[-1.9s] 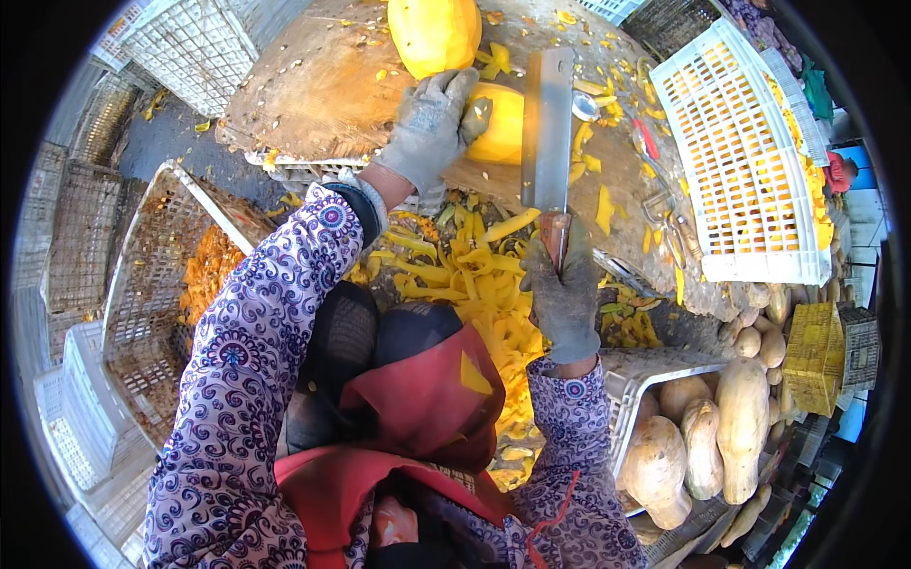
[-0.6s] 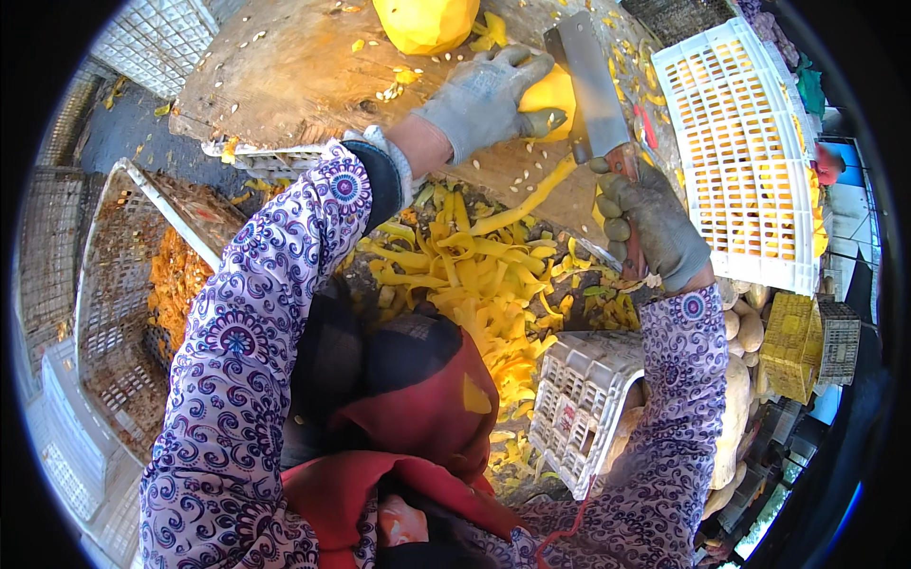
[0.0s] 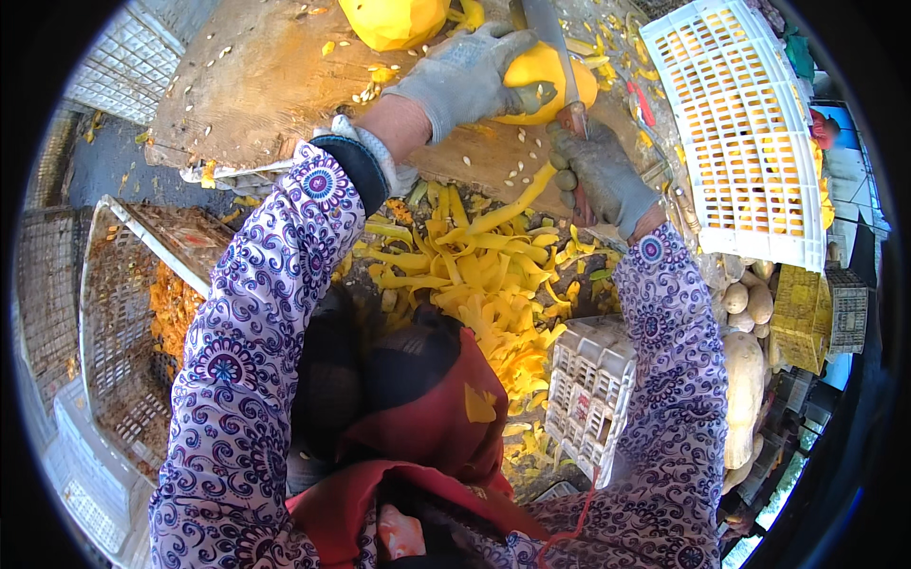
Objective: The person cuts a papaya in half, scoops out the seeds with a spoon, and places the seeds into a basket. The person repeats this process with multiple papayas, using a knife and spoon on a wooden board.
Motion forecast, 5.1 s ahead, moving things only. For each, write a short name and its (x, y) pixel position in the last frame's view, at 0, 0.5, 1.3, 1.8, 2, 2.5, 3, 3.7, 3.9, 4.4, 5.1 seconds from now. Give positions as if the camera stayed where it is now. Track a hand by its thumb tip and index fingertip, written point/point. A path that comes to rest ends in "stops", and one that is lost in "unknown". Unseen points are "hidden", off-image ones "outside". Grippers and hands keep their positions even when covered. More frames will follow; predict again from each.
steel cleaver with wooden handle: (555, 50) (559, 90) (564, 82) (560, 82) (560, 80) (571, 83) (579, 81) (530, 70) (522, 70) (520, 38) (531, 80)
peeled orange papaya section: (532, 83) (522, 79) (501, 65) (507, 62) (498, 74) (506, 96) (516, 84) (502, 69) (512, 72) stops
round papaya end piece: (584, 85) (584, 85) (600, 90) (614, 103) stops
left hand: (540, 95)/(533, 31) (535, 85)/(525, 32) (490, 100)/(486, 34) (507, 76)/(489, 10) (476, 91)/(487, 24) (474, 95)/(476, 37) (494, 91)/(463, 55) (488, 80)/(469, 30) (491, 76)/(469, 42) (495, 79)/(481, 40) (497, 78)/(482, 38)
right hand: (550, 130)/(551, 137) (556, 165)/(554, 167) (541, 143)/(536, 146) (537, 147)/(530, 143) (534, 151)/(529, 143) (541, 158)/(539, 151) (548, 158)/(544, 150) (512, 187)/(520, 180) (507, 182)/(521, 177) (513, 137)/(530, 140) (538, 174)/(544, 175)

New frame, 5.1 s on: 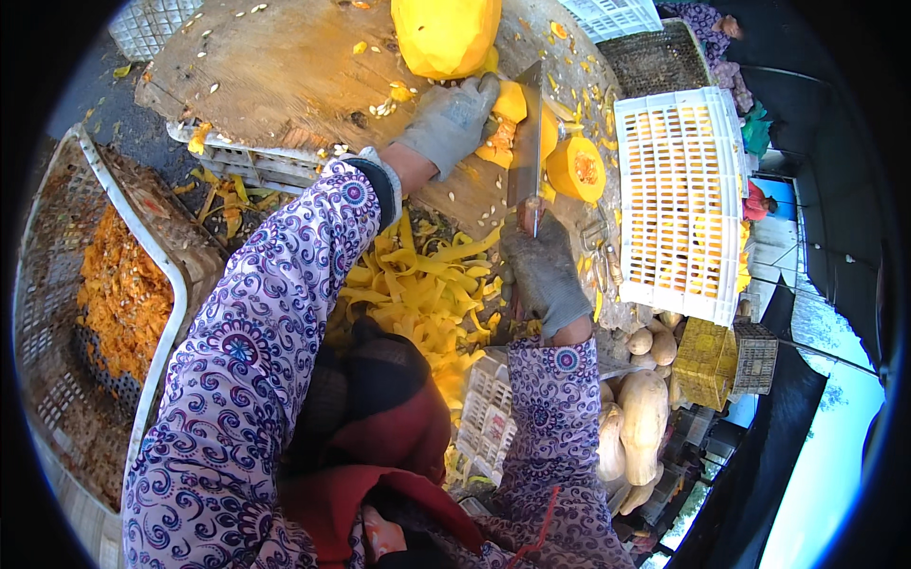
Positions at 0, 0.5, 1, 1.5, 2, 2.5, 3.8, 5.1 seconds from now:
steel cleaver with wooden handle: (528, 139) (522, 67) (523, 141) (526, 91) (520, 89) (536, 108) (634, 156) (612, 181)
peeled orange papaya section: (503, 125) (498, 113) (496, 124) (493, 111) (490, 107) (486, 106) (478, 83) (472, 84)
peeled yellow papaya half: (548, 132) (548, 132) (548, 132) (548, 132) (548, 132) (570, 140) (564, 127) (564, 127)
left hand: (490, 123)/(492, 85) (484, 116)/(488, 78) (482, 121)/(492, 80) (480, 111)/(484, 71) (478, 109)/(484, 65) (474, 101)/(477, 62) (463, 79)/(464, 51) (449, 81)/(459, 58)
right hand: (511, 222)/(514, 223) (500, 143)/(505, 150) (492, 220)/(495, 219) (498, 163)/(504, 165) (498, 159)/(503, 165) (520, 174)/(524, 183) (619, 210)/(629, 208) (619, 256)/(621, 248)

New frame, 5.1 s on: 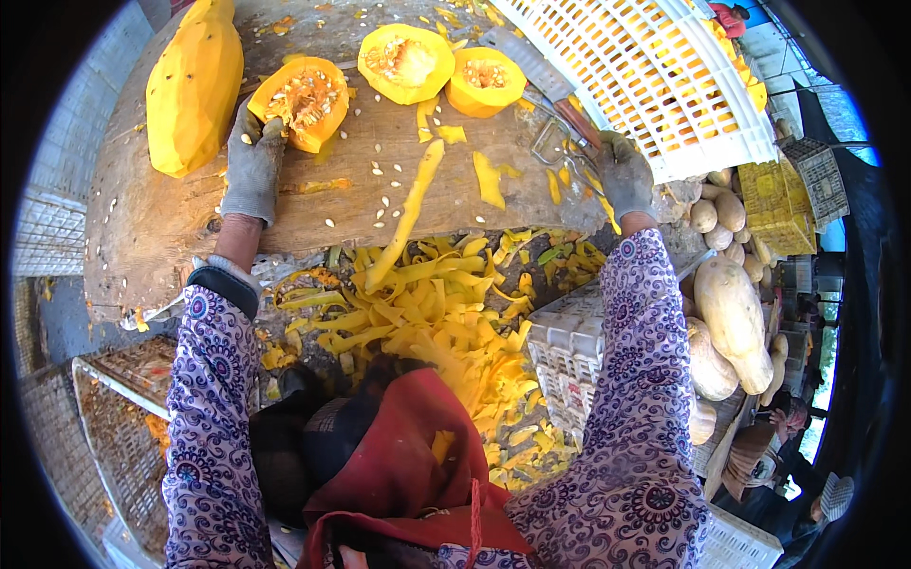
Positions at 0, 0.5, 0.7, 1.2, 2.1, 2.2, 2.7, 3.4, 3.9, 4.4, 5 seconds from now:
metal spoon: (547, 110) (547, 110) (547, 110) (547, 110) (547, 110) (547, 110) (546, 92) (600, 79) (289, 104) (149, 131) (129, 159)
peeled orange papaya section: (302, 102) (304, 104) (308, 106) (311, 109) (302, 109) (301, 109) (297, 108) (320, 107) (288, 101) (129, 182) (144, 195)
left hand: (278, 121)/(273, 94) (281, 117)/(272, 91) (288, 118)/(277, 91) (295, 116)/(277, 92) (285, 116)/(271, 93) (282, 118)/(271, 94) (276, 123)/(269, 97) (299, 119)/(283, 90) (256, 134)/(237, 95) (91, 245)/(116, 166) (145, 209)/(120, 198)
right hand: (602, 143)/(601, 134) (525, 136)/(545, 112) (468, 114)/(498, 68) (474, 108)/(496, 84) (554, 82)/(552, 76) (555, 84)/(554, 82) (551, 104)/(554, 91) (603, 106)/(599, 105) (347, 122)/(337, 128) (173, 163)/(191, 119) (161, 168)/(179, 135)

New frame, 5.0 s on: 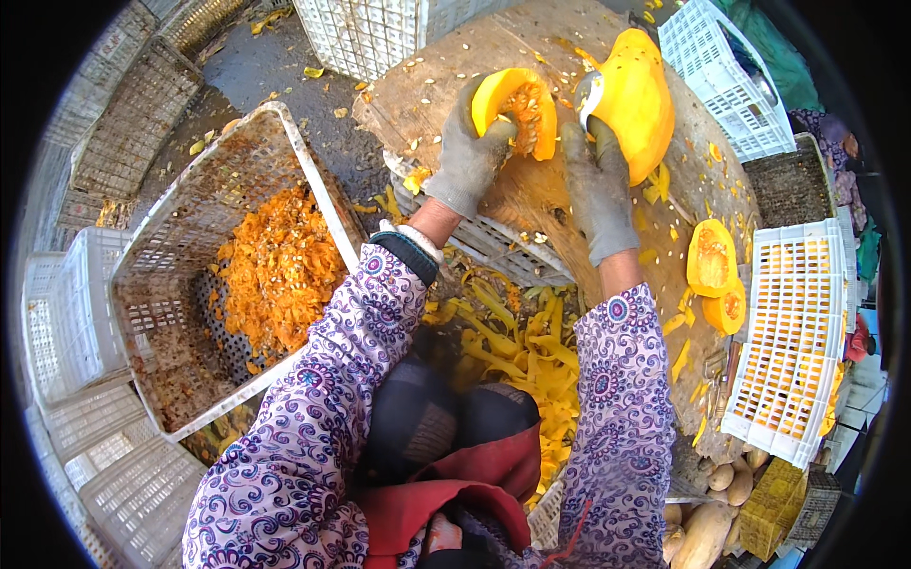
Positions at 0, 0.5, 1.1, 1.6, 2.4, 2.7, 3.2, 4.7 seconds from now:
metal spoon: (588, 105) (539, 173) (531, 146) (528, 137) (532, 147) (540, 134) (534, 159) (534, 145)
peeled orange papaya section: (517, 112) (521, 128) (529, 135) stops
left hand: (511, 123)/(489, 80) (512, 135)/(496, 87) (544, 100)/(544, 97) (539, 101)/(544, 97) (547, 98)/(548, 96) (549, 100)/(546, 93) (546, 99)/(552, 97) (541, 94)/(550, 92)
right hand: (566, 129)/(581, 119) (548, 177)/(525, 202) (533, 156)/(512, 167) (524, 130)/(501, 159) (515, 147)/(512, 169) (522, 138)/(520, 148) (536, 156)/(522, 185) (525, 137)/(519, 165)

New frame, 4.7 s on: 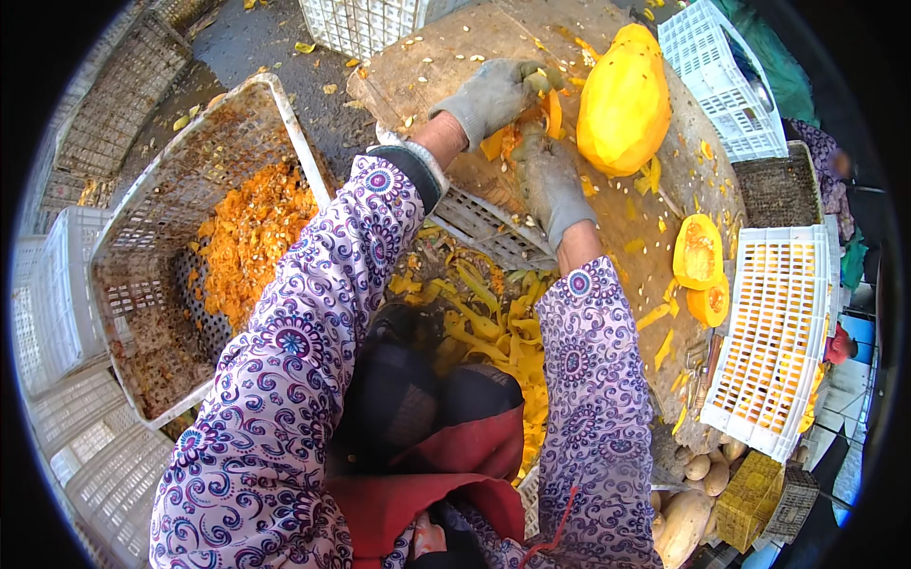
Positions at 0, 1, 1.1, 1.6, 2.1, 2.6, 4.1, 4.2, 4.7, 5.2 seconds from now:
metal spoon: (532, 131) (532, 160) (534, 151) (529, 141) (535, 122) (527, 144) (539, 168) (540, 169) (531, 129) (511, 129)
left hand: (544, 81)/(552, 80) (543, 78)/(546, 73) (543, 78)/(547, 72) (554, 82)/(548, 76) (525, 65)/(530, 60) (554, 84)/(550, 78) (542, 82)/(542, 64) (532, 87)/(531, 67) (502, 68)/(518, 60) (519, 82)/(532, 79)
right hand: (524, 122)/(515, 149) (536, 151)/(518, 178) (533, 141)/(518, 171) (533, 132)/(522, 161) (525, 118)/(519, 149) (526, 132)/(515, 169) (548, 155)/(533, 191) (551, 159)/(533, 194) (545, 121)/(521, 146) (526, 120)/(502, 152)

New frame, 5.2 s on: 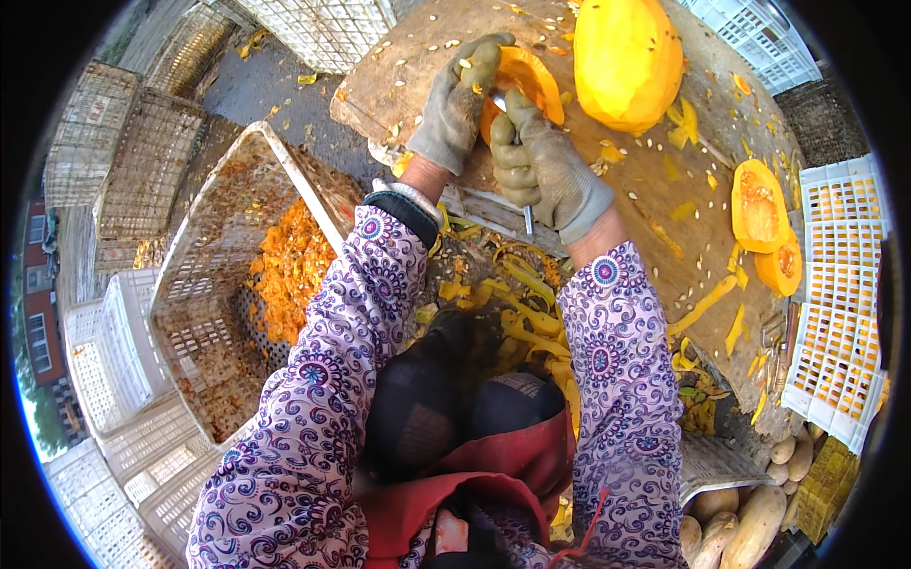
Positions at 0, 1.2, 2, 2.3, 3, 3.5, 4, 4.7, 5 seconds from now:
metal spoon: (503, 110) (515, 159) (510, 147) (506, 123) (538, 133) (584, 133) (516, 106) stops
left hand: (490, 57)/(511, 49) (500, 62)/(521, 56) (500, 63)/(524, 58) (503, 65)/(519, 55) (523, 89)/(509, 53) (500, 66)/(486, 48) (513, 73)/(505, 50) stops
right hand: (515, 95)/(500, 137) (507, 121)/(501, 160) (516, 116)/(507, 157) (513, 107)/(506, 151) (517, 153)/(532, 160) (568, 140)/(575, 168) (509, 102)/(512, 153) (506, 111)/(522, 156) (508, 111)/(520, 157)

